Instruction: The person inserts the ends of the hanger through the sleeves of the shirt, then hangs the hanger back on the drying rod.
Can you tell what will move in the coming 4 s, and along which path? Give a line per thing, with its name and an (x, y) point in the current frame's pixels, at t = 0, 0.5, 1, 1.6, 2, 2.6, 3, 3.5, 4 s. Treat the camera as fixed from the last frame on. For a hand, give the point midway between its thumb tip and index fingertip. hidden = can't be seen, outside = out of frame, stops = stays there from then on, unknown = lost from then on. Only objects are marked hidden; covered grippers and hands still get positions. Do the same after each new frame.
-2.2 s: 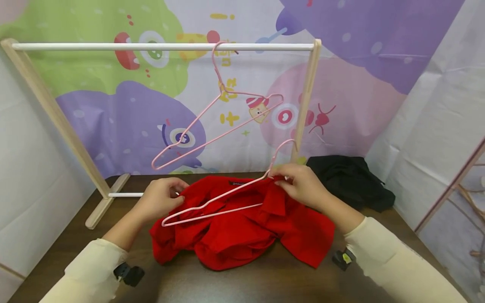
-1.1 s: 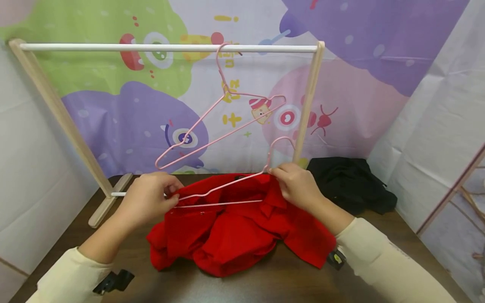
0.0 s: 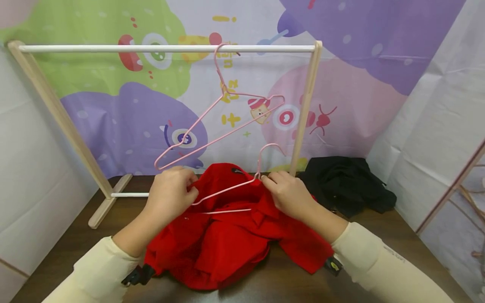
red shirt: (231, 231) (233, 232) (237, 230) (240, 222) (238, 223) (237, 225) (238, 226) (241, 221) (242, 219)
pink wire hanger: (255, 180) (251, 179) (251, 176) (262, 172) (262, 174) (259, 179) (259, 179) (265, 166) (264, 163)
left hand: (192, 185) (205, 189) (221, 207) (204, 187) (186, 182) (184, 181) (191, 192) (194, 216) (198, 186)
right hand: (261, 181) (262, 182) (263, 177) (273, 176) (272, 177) (270, 181) (269, 180) (273, 171) (272, 167)

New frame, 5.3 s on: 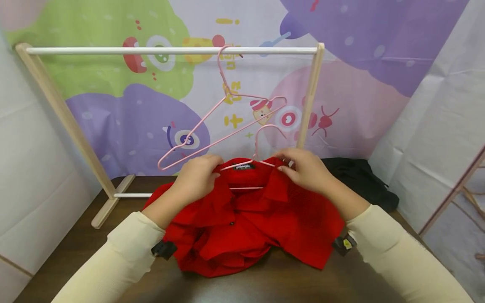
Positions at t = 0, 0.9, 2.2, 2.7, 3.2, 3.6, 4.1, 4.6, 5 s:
red shirt: (244, 219) (243, 218) (239, 223) (229, 226) (208, 232) (191, 239) (168, 243) (149, 245) (137, 243)
pink wire hanger: (254, 161) (253, 160) (236, 172) (220, 176) (197, 181) (178, 185) (152, 189) (128, 184) (117, 182)
left hand: (219, 170) (216, 173) (199, 185) (182, 190) (161, 198) (142, 204) (118, 212) (93, 212) (81, 213)
right hand: (272, 163) (278, 167) (280, 172) (299, 153) (308, 143) (305, 139) (300, 133) (298, 130) (298, 127)

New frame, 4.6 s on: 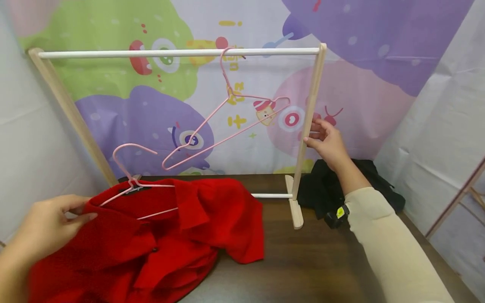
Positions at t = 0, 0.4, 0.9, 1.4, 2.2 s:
red shirt: (154, 242) (142, 241) (135, 235) (133, 221) (125, 198)
pink wire hanger: (133, 183) (123, 181) (118, 172) (118, 154) (110, 116)
left hand: (100, 210) (89, 210) (85, 202) (83, 186) (74, 148)

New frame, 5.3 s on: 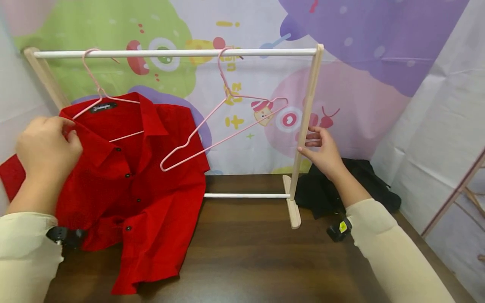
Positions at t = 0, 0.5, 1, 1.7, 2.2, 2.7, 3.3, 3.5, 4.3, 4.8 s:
black shirt: (331, 190) (331, 190) (331, 190) (331, 190) (331, 190) (331, 190) (331, 190) (331, 190) (343, 187) (342, 190)
left hand: (76, 130) (121, 151) (159, 169) (224, 201) (258, 210) (286, 220) (306, 210) (312, 204) (313, 188) (314, 194)
right hand: (298, 138) (301, 148) (309, 156) (317, 175) (328, 183) (340, 187) (344, 185) (344, 182) (344, 170) (347, 188)

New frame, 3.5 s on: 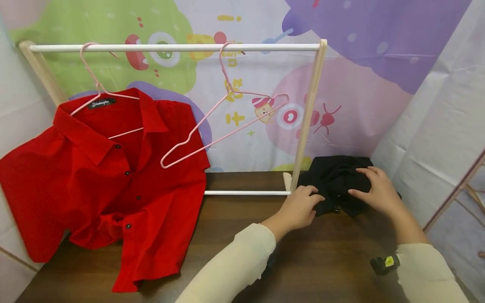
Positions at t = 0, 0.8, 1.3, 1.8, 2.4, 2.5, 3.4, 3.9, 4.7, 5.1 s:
black shirt: (344, 184) (349, 185) (347, 188) (347, 190) (346, 195) (346, 196) (347, 202) (347, 211) (340, 224) (332, 228)
left hand: (313, 202) (314, 185) (315, 192) (316, 198) (317, 205) (318, 207) (317, 214) (316, 224) (306, 237) (296, 241)
right hand: (345, 179) (345, 168) (348, 186) (349, 193) (349, 197) (349, 199) (355, 213) (357, 223) (348, 237) (339, 241)

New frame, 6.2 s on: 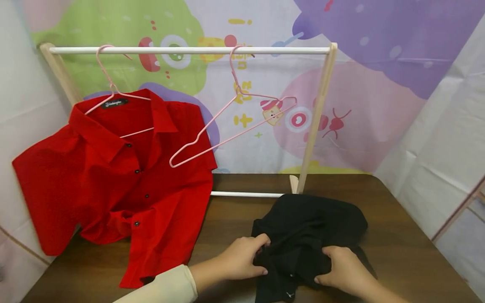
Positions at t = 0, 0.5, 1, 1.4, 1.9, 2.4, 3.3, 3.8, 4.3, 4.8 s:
black shirt: (307, 238) (290, 240) (275, 238) (266, 234) (260, 231) (260, 232) (259, 233) (260, 232) (263, 227) (271, 219)
left hand: (265, 254) (247, 259) (233, 258) (225, 254) (217, 246) (214, 241) (214, 226) (208, 212) (211, 190) (225, 172)
right hand: (312, 261) (293, 262) (277, 257) (267, 252) (258, 246) (262, 233) (268, 222) (280, 211) (298, 192) (303, 191)

